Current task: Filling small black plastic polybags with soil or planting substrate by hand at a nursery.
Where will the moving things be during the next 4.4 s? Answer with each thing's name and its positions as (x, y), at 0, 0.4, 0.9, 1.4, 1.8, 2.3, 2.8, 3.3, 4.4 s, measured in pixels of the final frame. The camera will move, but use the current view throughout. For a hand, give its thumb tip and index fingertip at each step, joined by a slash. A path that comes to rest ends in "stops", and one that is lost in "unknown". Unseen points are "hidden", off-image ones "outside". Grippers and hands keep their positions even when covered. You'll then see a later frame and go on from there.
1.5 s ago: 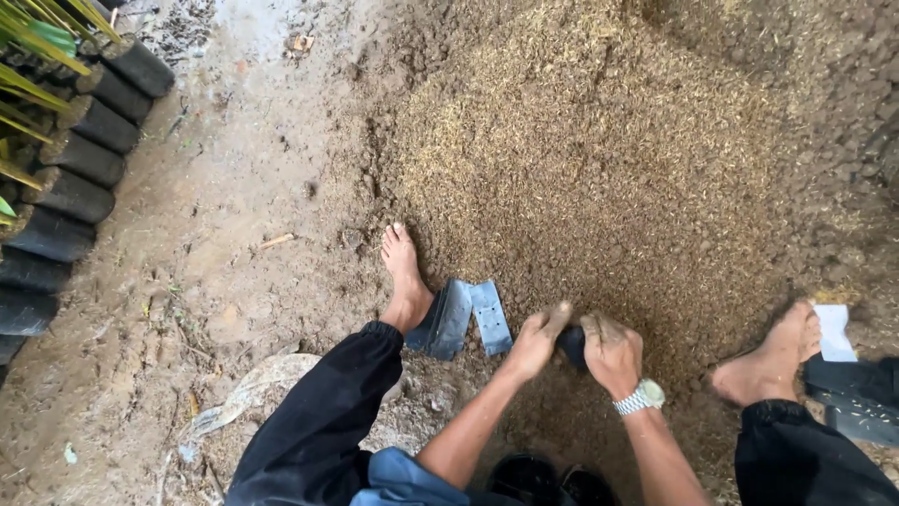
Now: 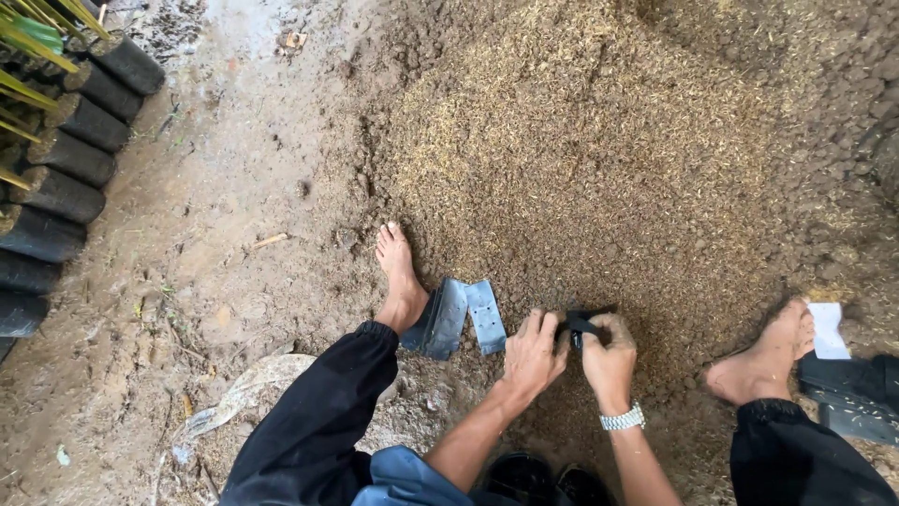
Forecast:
black plastic polybag: (580, 327) (565, 308) (572, 351) (491, 306) (570, 357) (577, 337) (578, 345) (590, 364) (603, 389)
left hand: (564, 334)/(560, 321) (555, 326)/(552, 319) (564, 333)/(560, 333) (453, 253)/(448, 247) (569, 343)/(565, 343) (572, 326)/(566, 328) (549, 326)/(565, 310) (574, 347)/(589, 334) (591, 381)/(593, 377)
right hand: (585, 335)/(585, 326) (579, 341)/(585, 331) (579, 340)/(583, 330) (614, 340)/(544, 334) (647, 314)/(624, 317) (642, 288)/(620, 292) (637, 327)/(618, 322) (606, 355)/(606, 344) (688, 342)/(656, 331)

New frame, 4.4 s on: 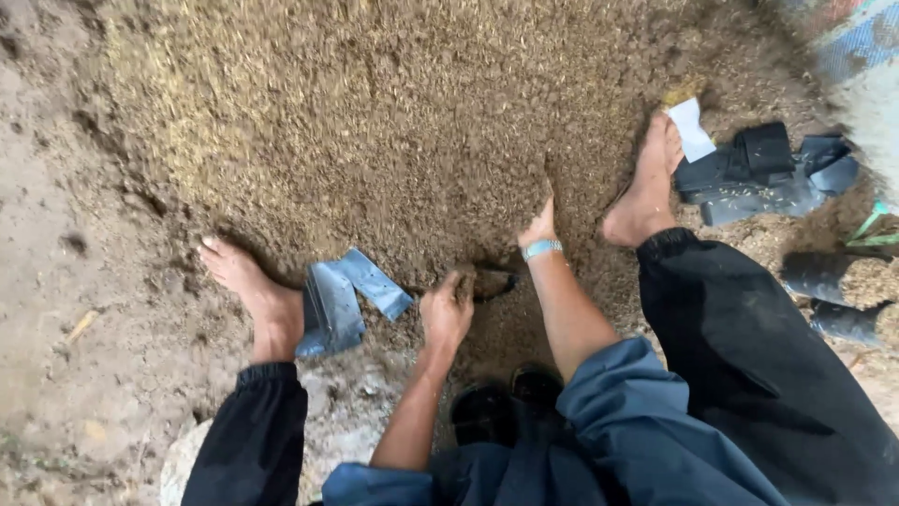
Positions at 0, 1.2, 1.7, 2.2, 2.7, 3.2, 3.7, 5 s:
black plastic polybag: (486, 284) (473, 279) (486, 279) (485, 282) (485, 269) (465, 262) (484, 261) (449, 258)
left hand: (472, 283)/(472, 277) (470, 283)/(474, 262) (460, 271)/(470, 260) (470, 277)/(473, 264) (470, 257)/(470, 257) (445, 255)/(453, 240) (464, 270)/(462, 254) (419, 242)/(433, 238)
right hand: (547, 182)/(519, 185) (487, 284)/(487, 279) (543, 228)/(506, 258) (494, 147)/(467, 152) (540, 220)/(501, 222) (495, 262)/(489, 249) (500, 252)/(513, 248) (505, 255)/(463, 282)

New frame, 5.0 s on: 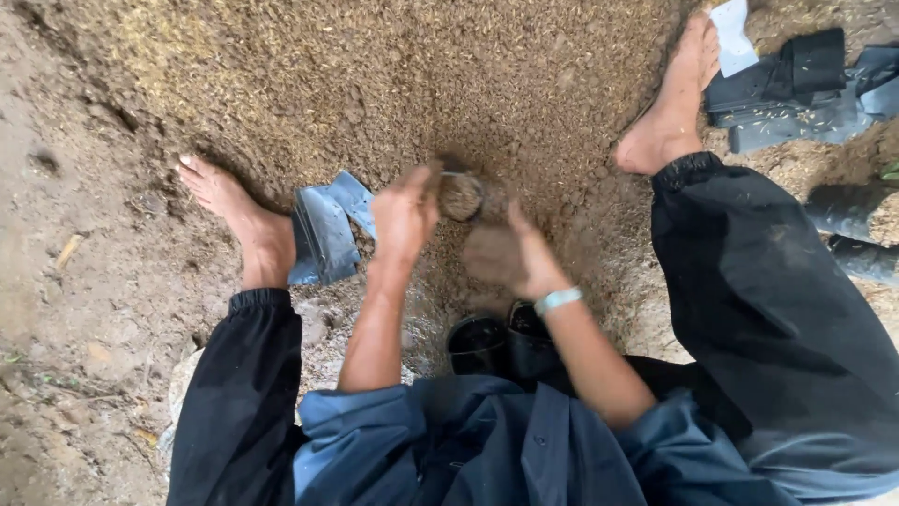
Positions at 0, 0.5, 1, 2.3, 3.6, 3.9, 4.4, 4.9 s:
black plastic polybag: (459, 195) (462, 218) (486, 210) (480, 211) (481, 213) (477, 211) (481, 211) (472, 205)
left hand: (428, 178)/(443, 174) (441, 216)/(449, 202) (468, 208)/(458, 195) (461, 217)/(458, 201) (475, 212)/(457, 227) (493, 220)/(448, 199) (466, 217)/(467, 180) (461, 236)/(468, 237)
right hand: (519, 192)/(473, 223) (571, 101)/(523, 121) (557, 84)/(516, 89) (490, 212)/(510, 210) (497, 205)/(520, 208) (496, 205)/(510, 201) (501, 209)/(507, 210) (472, 228)/(488, 182)

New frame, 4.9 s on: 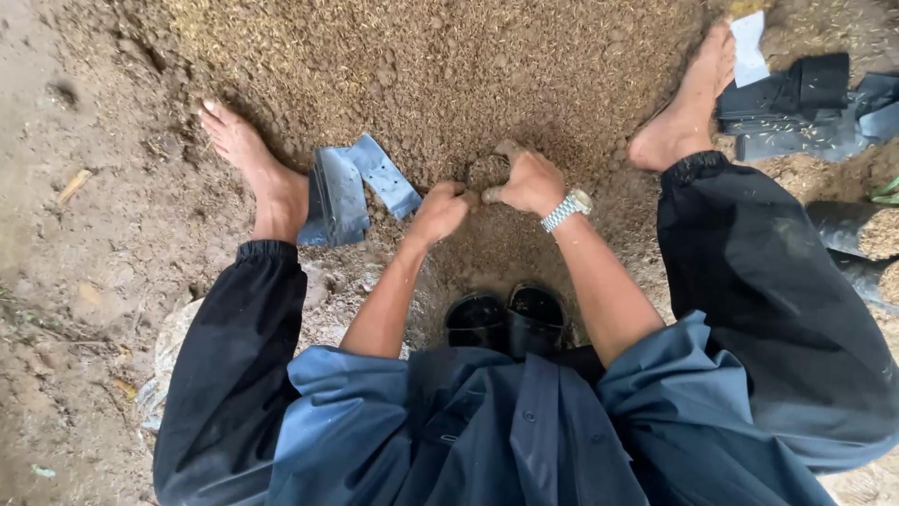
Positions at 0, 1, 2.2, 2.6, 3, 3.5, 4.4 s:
left hand: (471, 208)/(477, 210) outside (526, 210)/(466, 142) (518, 192)/(463, 144) (518, 191)/(460, 145) (517, 192)/(503, 143) (535, 103)/(500, 57)
right hand: (484, 200)/(503, 155) outside (570, 125)/(544, 120) (547, 114)/(528, 113) (486, 176)/(472, 153) (525, 144)/(523, 133) (561, 146)/(567, 134)

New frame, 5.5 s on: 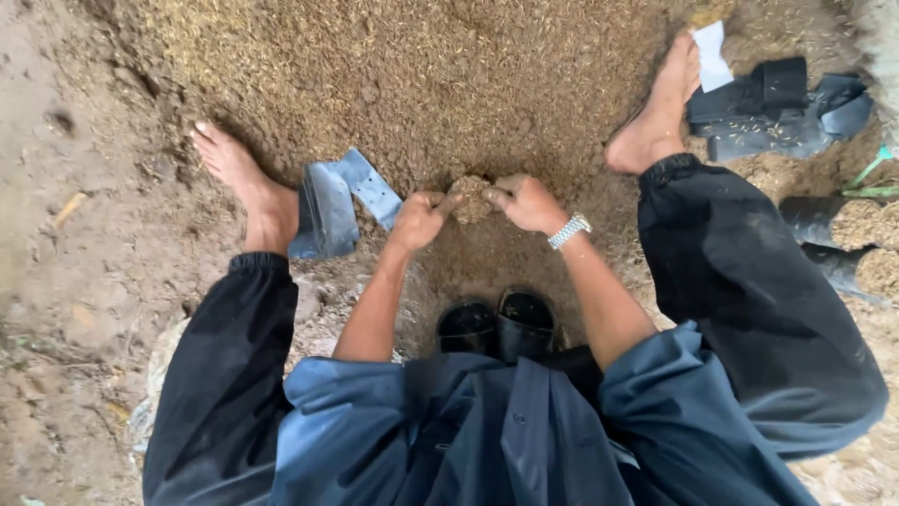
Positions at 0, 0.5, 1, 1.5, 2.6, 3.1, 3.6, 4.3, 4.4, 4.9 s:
black plastic polybag: (471, 198) (479, 196) (686, 8) (814, 260) (833, 240) stops
black plastic polybag: hidden hidden hidden hidden hidden (795, 80) (811, 46) (427, 166) (424, 157) (472, 157)
folded black plastic polybag: (781, 84) (781, 84) (781, 84) (781, 84) (781, 84) (790, 78) (796, 39) (282, 161) (269, 162) (274, 188)
left hand: (460, 200)/(441, 229) (497, 224)/(463, 187) (736, 104)/outside (569, 148)/(558, 126) (557, 145)/(554, 135) (549, 158)/(540, 139) (554, 140)/(538, 123) (244, 129)/(165, 119) (305, 152)/(251, 134) (432, 164)/(424, 165)
right hand: (492, 194)/(493, 198) (490, 230)/(499, 178) (648, 102)/outside (773, 244)/(866, 261) (750, 196)/(774, 198) (772, 112)/(784, 86) (826, 28)/(866, 35) (431, 131)/(434, 136) (434, 139)/(431, 135) (514, 121)/(509, 130)

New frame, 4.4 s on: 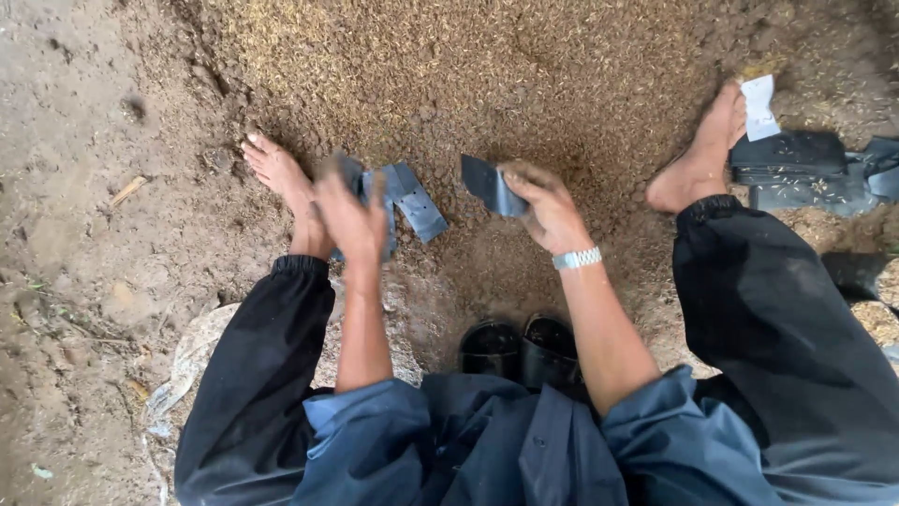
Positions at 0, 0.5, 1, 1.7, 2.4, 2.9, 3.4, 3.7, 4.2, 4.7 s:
black plastic polybag: (493, 186) (536, 191) (517, 223) (498, 227) (497, 214) (528, 210) (502, 218) (499, 224) (503, 202) (503, 194)
folded black plastic polybag: (344, 174) (345, 198) stops
left hand: (383, 169)/(340, 149) (498, 193)/(489, 193) (522, 174)/(514, 172) (468, 156)/(490, 197) (484, 158)/(498, 198) (518, 202)/(519, 200) (522, 213)/(492, 213) (512, 210)/(472, 215) (510, 211)/(503, 191) (485, 204)/(483, 189)
right hand: (505, 171)/(501, 167) (581, 163)/(574, 170) (535, 173)/(527, 197) (505, 185)/(504, 210) (500, 180)/(494, 199) (539, 169)/(546, 201) (520, 192)/(529, 201) (515, 217)/(525, 205) (516, 197)/(533, 198) (525, 198)/(525, 189)

